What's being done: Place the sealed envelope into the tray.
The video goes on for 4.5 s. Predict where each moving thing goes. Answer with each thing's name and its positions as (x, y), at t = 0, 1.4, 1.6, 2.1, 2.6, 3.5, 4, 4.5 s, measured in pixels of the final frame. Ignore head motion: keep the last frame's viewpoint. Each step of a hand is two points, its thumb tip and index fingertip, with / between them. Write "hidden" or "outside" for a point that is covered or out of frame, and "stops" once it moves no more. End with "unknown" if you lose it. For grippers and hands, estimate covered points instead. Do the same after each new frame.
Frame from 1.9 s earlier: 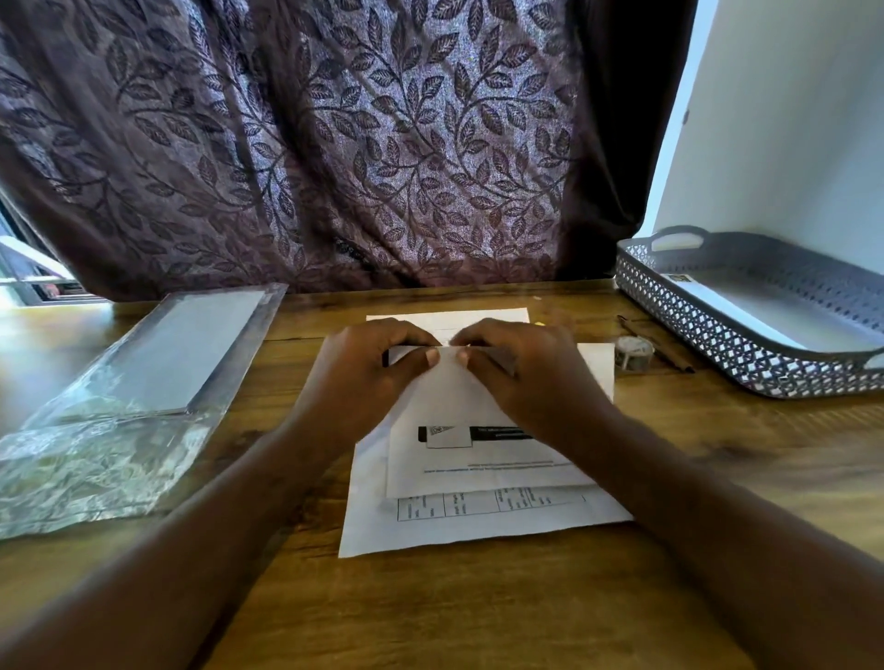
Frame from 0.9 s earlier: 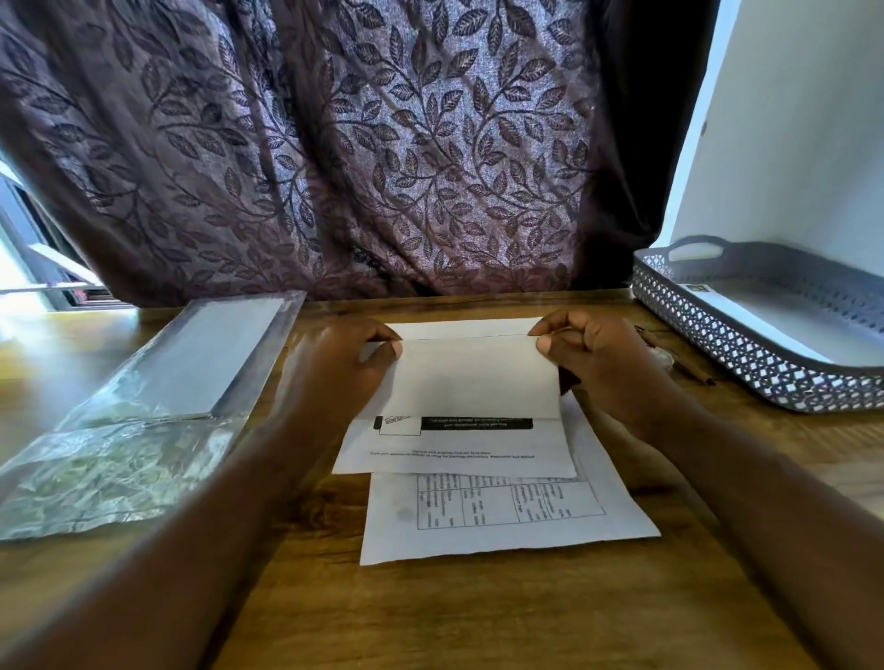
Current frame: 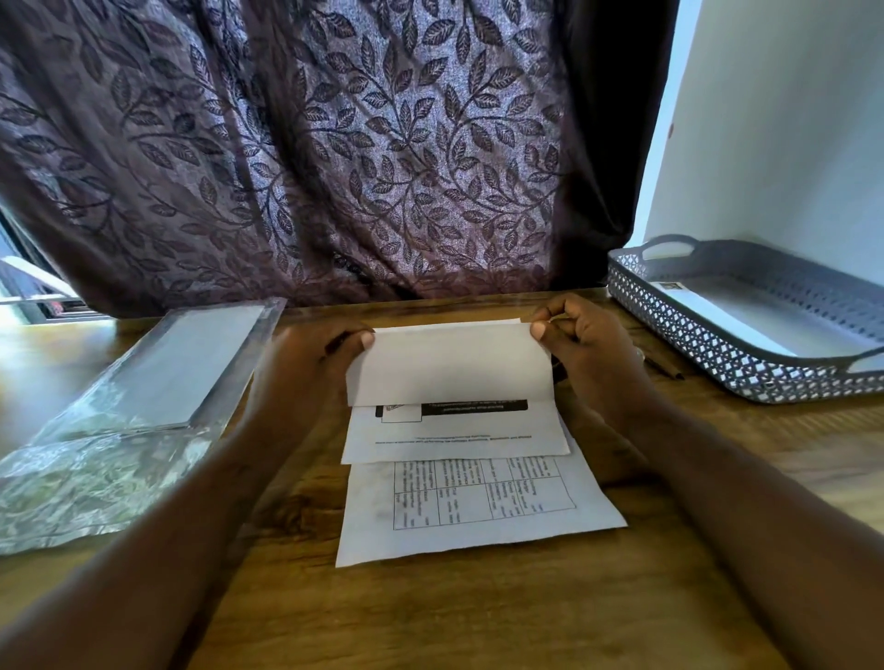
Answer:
white letter sheet with black printed banner: (453, 384) (456, 314) (461, 320) (482, 307) (524, 313) (437, 298) (421, 312) (449, 312)
left hand: (366, 327)/(367, 335) (362, 338)/(377, 325) (347, 312)/(387, 317) (413, 351)/(409, 315) (448, 362)/(439, 323) (395, 316)/(412, 302) (394, 324)/(396, 306) (339, 311)/(356, 313)
right hand: (534, 323)/(534, 330) (525, 328)/(509, 313) (525, 327)/(510, 322) (510, 327)/(491, 316) (520, 313)/(501, 297) (512, 318)/(498, 321) (491, 337)/(479, 326) (534, 316)/(511, 327)

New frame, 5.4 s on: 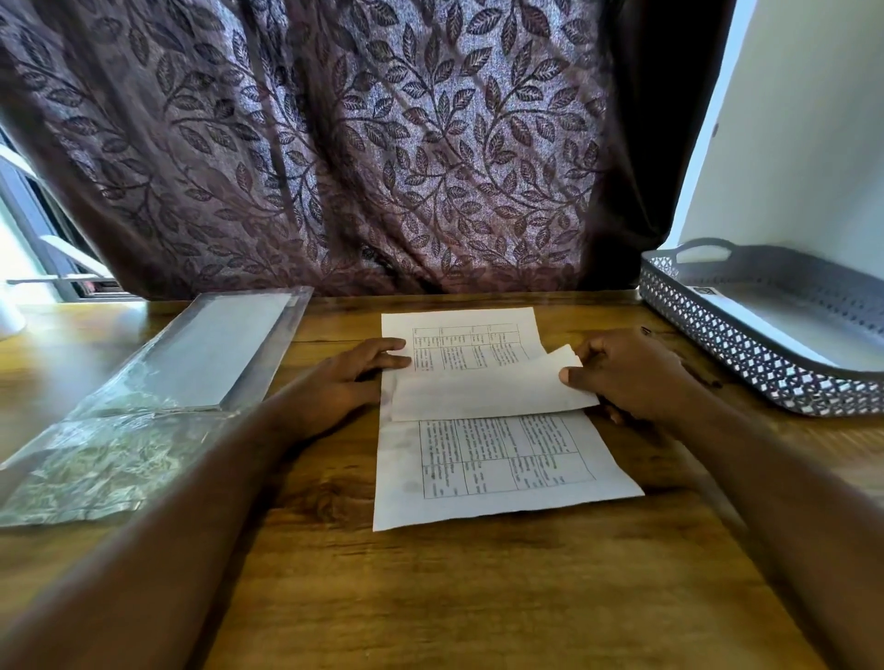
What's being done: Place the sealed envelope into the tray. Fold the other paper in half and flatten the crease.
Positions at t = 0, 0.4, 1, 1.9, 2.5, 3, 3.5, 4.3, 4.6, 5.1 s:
long white envelope: (210, 348) (210, 348) (210, 348) (210, 348) (196, 342) (92, 384) (152, 320) (417, 294) (425, 290) (413, 369)
left hand: (388, 387)/(407, 341) (385, 382)/(403, 341) (115, 477)/(32, 418) (85, 472)/outside (76, 466)/outside (69, 467)/outside (84, 467)/outside (388, 151)/(392, 117) (324, 189)/(330, 180) (253, 360)/(237, 318)
right hand: (560, 369)/(574, 368) (566, 357)/(571, 368) (141, 505)/(123, 482) (100, 418)/(139, 406) (105, 415)/(113, 409) outside outside/(7, 133) (473, 87)/outside (465, 333)/(484, 285) (531, 366)/(525, 318)

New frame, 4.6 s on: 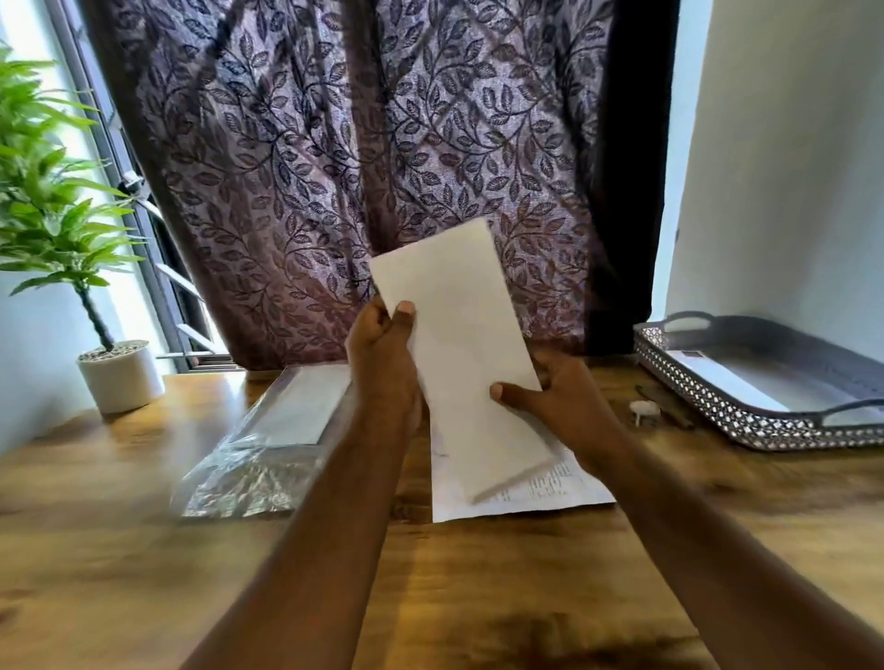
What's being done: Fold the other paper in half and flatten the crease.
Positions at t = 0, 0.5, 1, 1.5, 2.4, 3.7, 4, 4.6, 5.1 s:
white letter sheet with black printed banner: (520, 429) (520, 429) (520, 429) (520, 429) (520, 429) (520, 429) (514, 439) (524, 432) (595, 333)
long white envelope: (463, 359) (454, 417) (473, 464) (464, 465) (459, 499) (431, 411) (415, 411) (418, 408) (409, 412)
left hand: (410, 307)/(412, 302) (358, 405)/(346, 380) (379, 452)/(382, 434) (489, 395)/(490, 394) (490, 400)/(492, 394) (481, 437)/(486, 339) (468, 437)/(458, 339) (474, 441)/(447, 342) (470, 436)/(435, 341)
right hand: (490, 386)/(501, 356) (538, 411)/(533, 377) (557, 389)/(551, 388) (536, 393)/(533, 393) (522, 407)/(528, 413) (588, 337)/(560, 356) (544, 428)/(551, 411) (550, 434)/(557, 409) (648, 328)/(655, 325)

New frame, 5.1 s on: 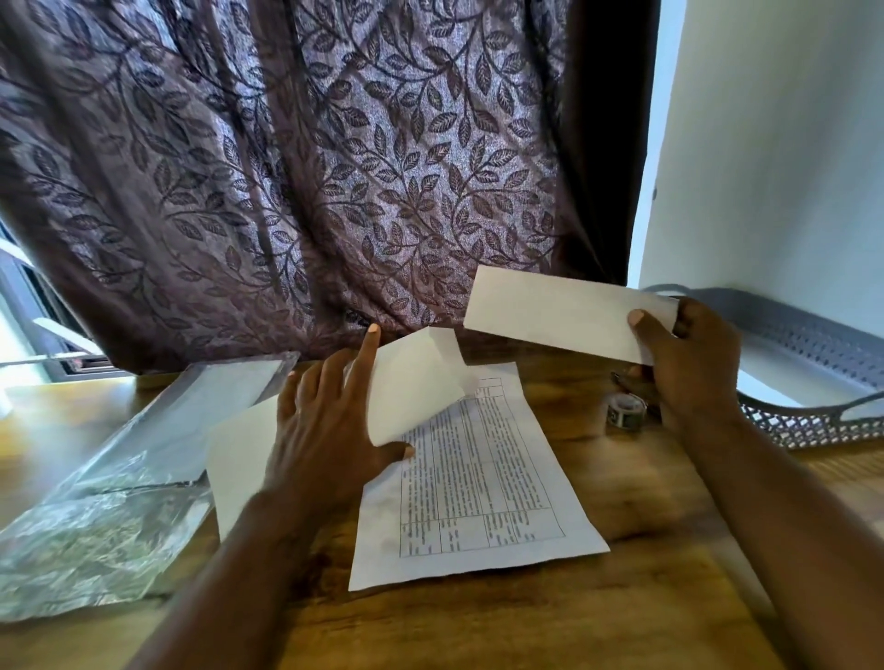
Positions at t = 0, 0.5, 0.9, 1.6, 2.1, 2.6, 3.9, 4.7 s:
white letter sheet with black printed banner: (569, 315) (514, 361) (510, 380) hidden hidden hidden hidden hidden
long white envelope: (338, 428) (348, 427) (392, 429) (384, 423) (389, 422) (412, 415) (463, 558) (471, 570)
left hand: (418, 458)/(366, 334) (426, 461)/(383, 337) (463, 480)/(431, 345) (457, 466)/(418, 340) (464, 471)/(416, 333) (433, 408)/(374, 311) (444, 410)/(442, 412) (465, 428)/(459, 427)
right hand: (639, 308)/(646, 304) (585, 332)/(573, 327) (508, 381)/(512, 380) (490, 410)/(472, 387) (555, 328)/(544, 340) (499, 394)/(499, 370) (488, 412)/(481, 411) (468, 433)/(468, 435)

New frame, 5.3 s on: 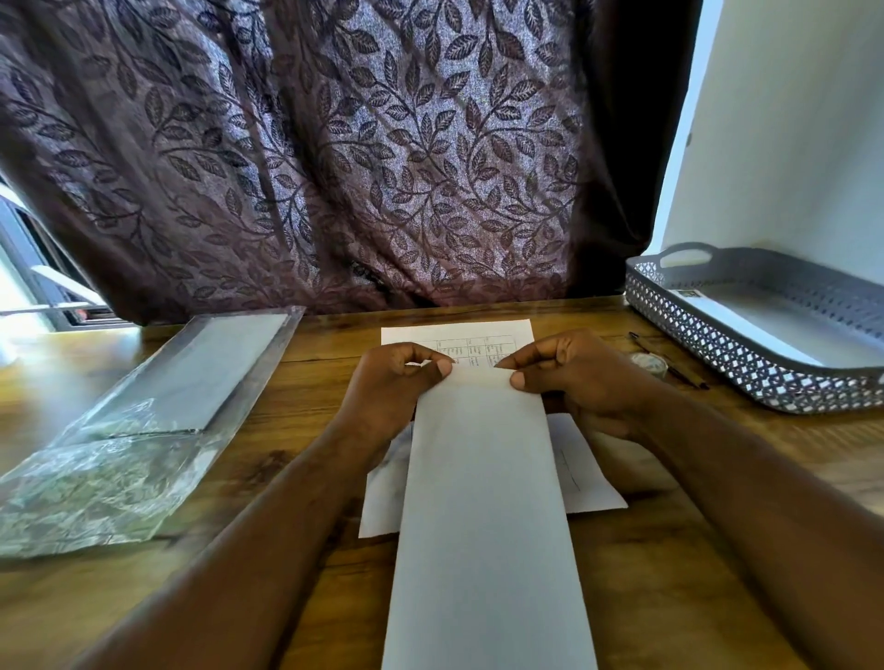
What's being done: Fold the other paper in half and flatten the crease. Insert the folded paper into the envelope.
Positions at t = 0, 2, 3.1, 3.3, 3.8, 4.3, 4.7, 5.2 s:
long white envelope: (483, 504) (521, 423) (515, 484) stops
small roll of stamps: (648, 367) (648, 367) (648, 367) (649, 367) (550, 368) (522, 374) (525, 381) (532, 389)
left hand: (446, 358)/(451, 366) (423, 388)/(430, 379) (465, 386)/(466, 368) (465, 389)/(466, 373) (496, 387)/(498, 360) (520, 394)/(507, 355) (512, 392)/(508, 365) (506, 388)/(502, 378)
right hand: (510, 380)/(498, 372) (527, 346)/(513, 351) (654, 373)/(669, 351) (611, 381)/(646, 361) (564, 388)/(565, 370) (530, 402)/(527, 345) (532, 405)/(522, 349) (528, 408)/(519, 353)

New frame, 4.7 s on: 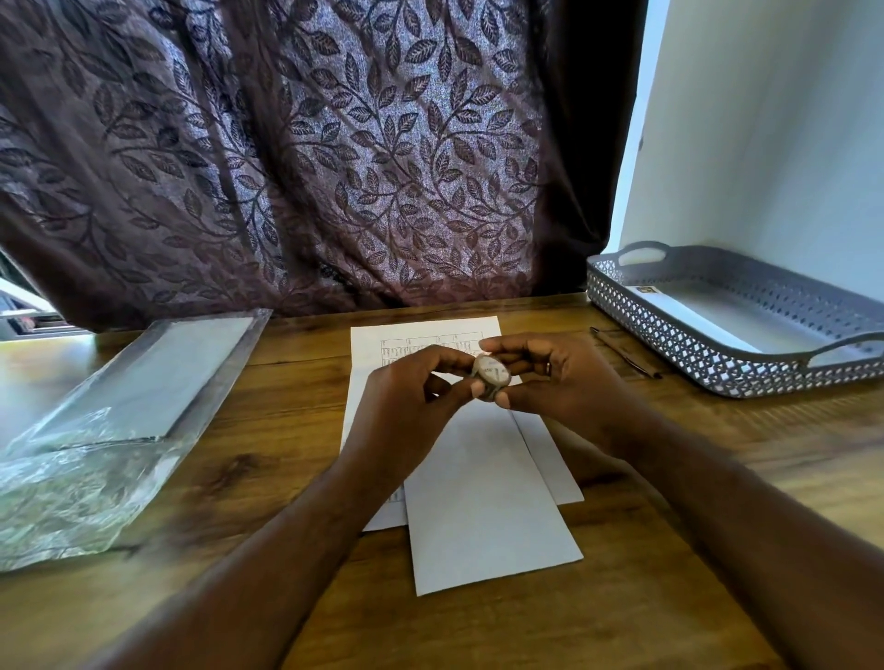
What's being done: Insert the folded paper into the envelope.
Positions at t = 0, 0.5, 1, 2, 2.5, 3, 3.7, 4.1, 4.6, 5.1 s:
long white envelope: (478, 477) (478, 477) (478, 477) (478, 477) (478, 477) (506, 525) (505, 513) stops
small roll of stamps: (489, 376) (496, 384) (504, 379) hidden hidden (602, 360) stops
single postage stamp: hidden (474, 379) (455, 363) (493, 393) (516, 368) (514, 368) (482, 381) (482, 386) stops
left hand: (477, 386)/(473, 361) (471, 383)/(467, 374) (445, 364)/(445, 365) (462, 394)/(474, 386) (466, 405)/(452, 350) (493, 458)/(470, 390) (470, 428)/(456, 387) (456, 414)/(453, 388) (475, 421)/(458, 387) (483, 425)/(464, 369)
right hand: (497, 399)/(486, 345) (492, 402)/(483, 349) (505, 397)/(497, 342) (511, 343)/(508, 387) (519, 362)/(517, 375) (519, 365)/(512, 374) (482, 378)/(502, 389) (478, 378)/(498, 383) (481, 379)/(500, 385) (480, 382)/(494, 379)

